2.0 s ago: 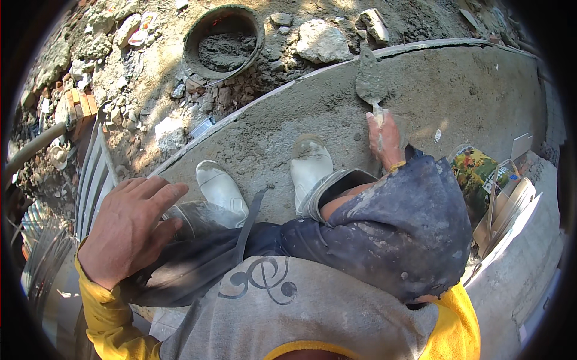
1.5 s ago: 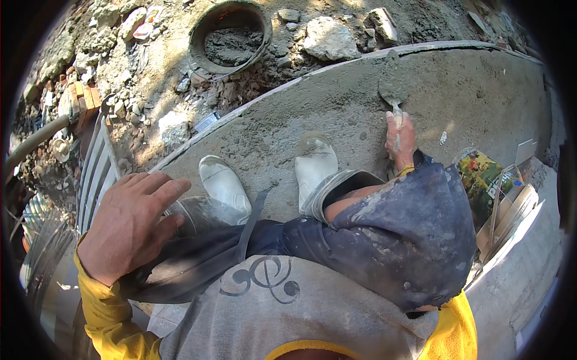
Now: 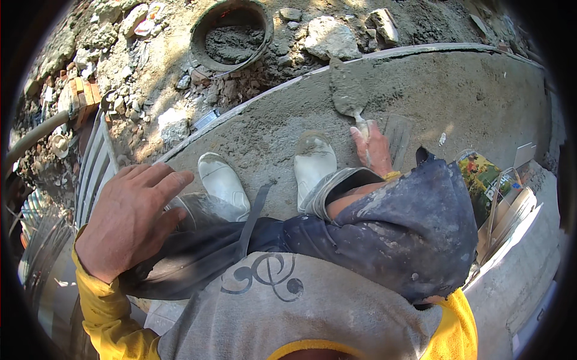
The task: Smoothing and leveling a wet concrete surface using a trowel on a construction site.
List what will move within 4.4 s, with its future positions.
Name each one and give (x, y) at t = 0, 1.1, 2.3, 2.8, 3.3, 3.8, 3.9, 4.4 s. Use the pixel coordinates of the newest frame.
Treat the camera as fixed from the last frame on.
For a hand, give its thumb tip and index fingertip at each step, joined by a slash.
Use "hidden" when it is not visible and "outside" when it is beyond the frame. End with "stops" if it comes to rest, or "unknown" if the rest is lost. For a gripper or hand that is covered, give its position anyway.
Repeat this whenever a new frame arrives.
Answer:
pointed trowel with wooden handle: (349, 94) (417, 77) (403, 71) (416, 77) (331, 84) (279, 120) (283, 109) (311, 86)
right hand: (350, 131)/(359, 128) (403, 95)/(405, 107) (397, 96)/(402, 104) (404, 97)/(407, 107) (357, 114)/(368, 116) (313, 132)/(325, 119) (320, 119)/(333, 109) (340, 109)/(354, 107)

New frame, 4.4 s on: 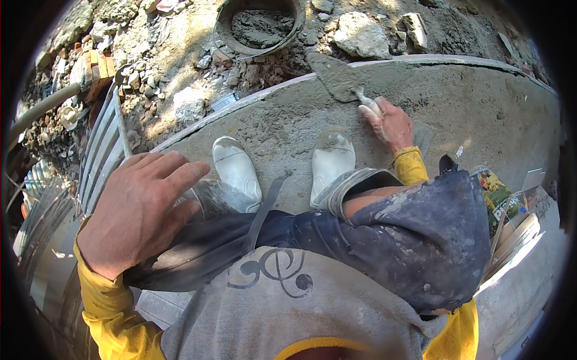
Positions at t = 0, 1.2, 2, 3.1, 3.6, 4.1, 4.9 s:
pointed trowel with wooden handle: (342, 82) (467, 135) stops
long rectangular concrete float: (421, 139) (421, 139) (411, 93) (400, 70) (376, 78) (386, 75) (364, 77)
left hand: (184, 210)/(196, 166) (185, 190)/(199, 153) (179, 193)/(196, 151) (169, 193)/(182, 154) (170, 197)/(179, 161) (166, 207)/(180, 163) (169, 206)/(179, 164)
right hand: (366, 109)/(380, 108) (397, 170)/(407, 171) (401, 101)/(413, 91) (401, 76)/(414, 67) (385, 83)/(396, 72) (393, 77)/(404, 65) (375, 84)/(385, 68)

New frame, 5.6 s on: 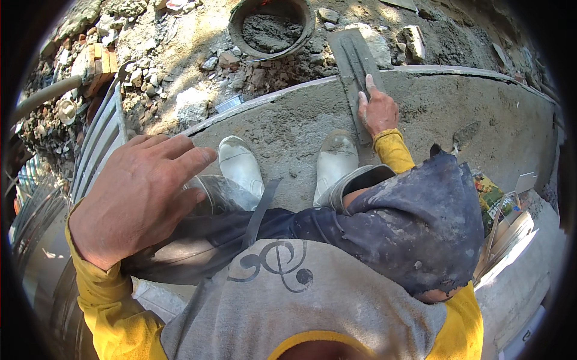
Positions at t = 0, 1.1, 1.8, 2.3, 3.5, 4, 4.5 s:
long rectangular concrete float: (360, 83) (314, 87) (319, 83) (298, 114) (446, 86) (350, 85) (441, 118)
left hand: (189, 202)/(206, 155) (203, 199)/(225, 150) (205, 203)/(222, 153) (198, 199)/(217, 151) (200, 184)/(217, 142) (207, 177)/(226, 136) (174, 164)/(186, 123)
right hand: (364, 93)/(370, 76) (328, 101)/(324, 81) (331, 97)/(324, 77) (314, 120)/(298, 108) (444, 86)/(452, 81) (356, 102)/(359, 83) (439, 125)/(451, 122)

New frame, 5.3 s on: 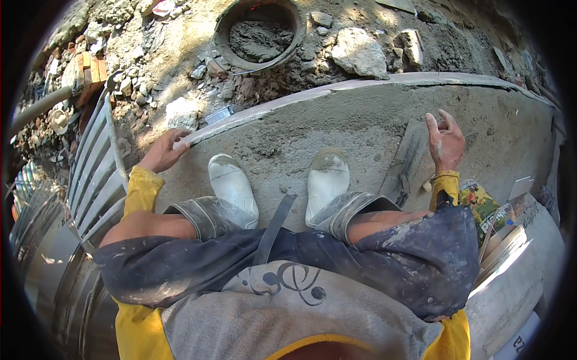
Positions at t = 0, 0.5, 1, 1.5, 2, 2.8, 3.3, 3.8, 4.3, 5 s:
long white formwork board: (320, 91) (338, 97) (327, 97) (328, 96) (326, 93) (315, 107) (316, 105) (305, 103) (313, 102) (316, 100)
left hand: (186, 145)/(187, 133) (195, 161)/(192, 138) (193, 167)/(193, 142) (197, 166)/(197, 140) (197, 156)/(196, 140) (190, 151)/(191, 142) (190, 146)/(192, 138) (186, 151)/(186, 144) (198, 145)/(195, 140) (188, 147)/(190, 140)
right hand: (428, 116)/(441, 111) (372, 70)/(394, 49) (363, 82)/(374, 45) (373, 79)/(375, 42) (390, 65)/(402, 46) (411, 86)/(413, 74) (412, 82)/(422, 69) (412, 84)/(411, 66) (420, 84)/(419, 75) (412, 82)/(412, 72)

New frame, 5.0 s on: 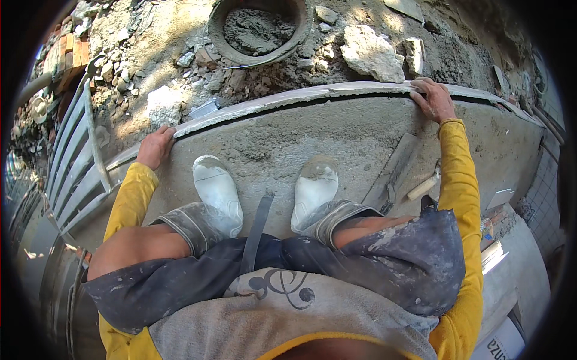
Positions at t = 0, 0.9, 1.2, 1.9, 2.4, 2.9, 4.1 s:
pointed trowel with wooden handle: (431, 180) (431, 180) (431, 180) (448, 164) (441, 134) (446, 162) hidden
long white formwork board: (307, 94) (316, 94) (315, 93) (308, 90) (311, 91) (324, 88) (311, 96)
right hand: (413, 94)/(414, 83) (388, 177)/(401, 178) (401, 181)/(415, 184) (446, 174)/(446, 178) (464, 143)/(468, 129) (435, 168)/(441, 172) (378, 81)/(399, 56)

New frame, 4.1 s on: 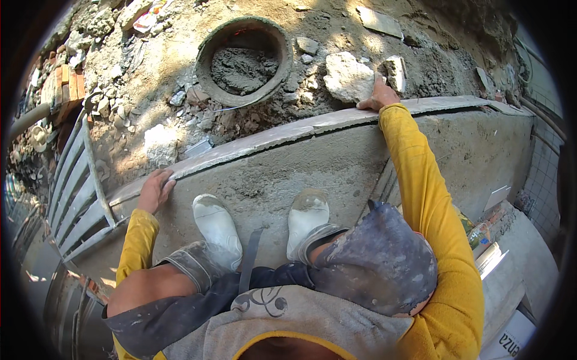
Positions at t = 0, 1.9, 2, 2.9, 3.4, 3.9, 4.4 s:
long rectangular concrete float: (386, 183) (386, 183) (386, 183) (386, 183) (429, 178) (431, 146) (410, 141)
long white formwork board: (298, 129) (297, 124) (295, 125) (298, 122) (302, 123) (289, 128) (285, 127)
large pale concrete chunk: (350, 77) (369, 63) stops
right hand: (360, 106)/(378, 77) (397, 94)/(401, 104) (398, 98)/(402, 109) (377, 210)/(396, 203) (437, 194)/(440, 184) (442, 140)/(448, 140) (424, 139)/(430, 135)

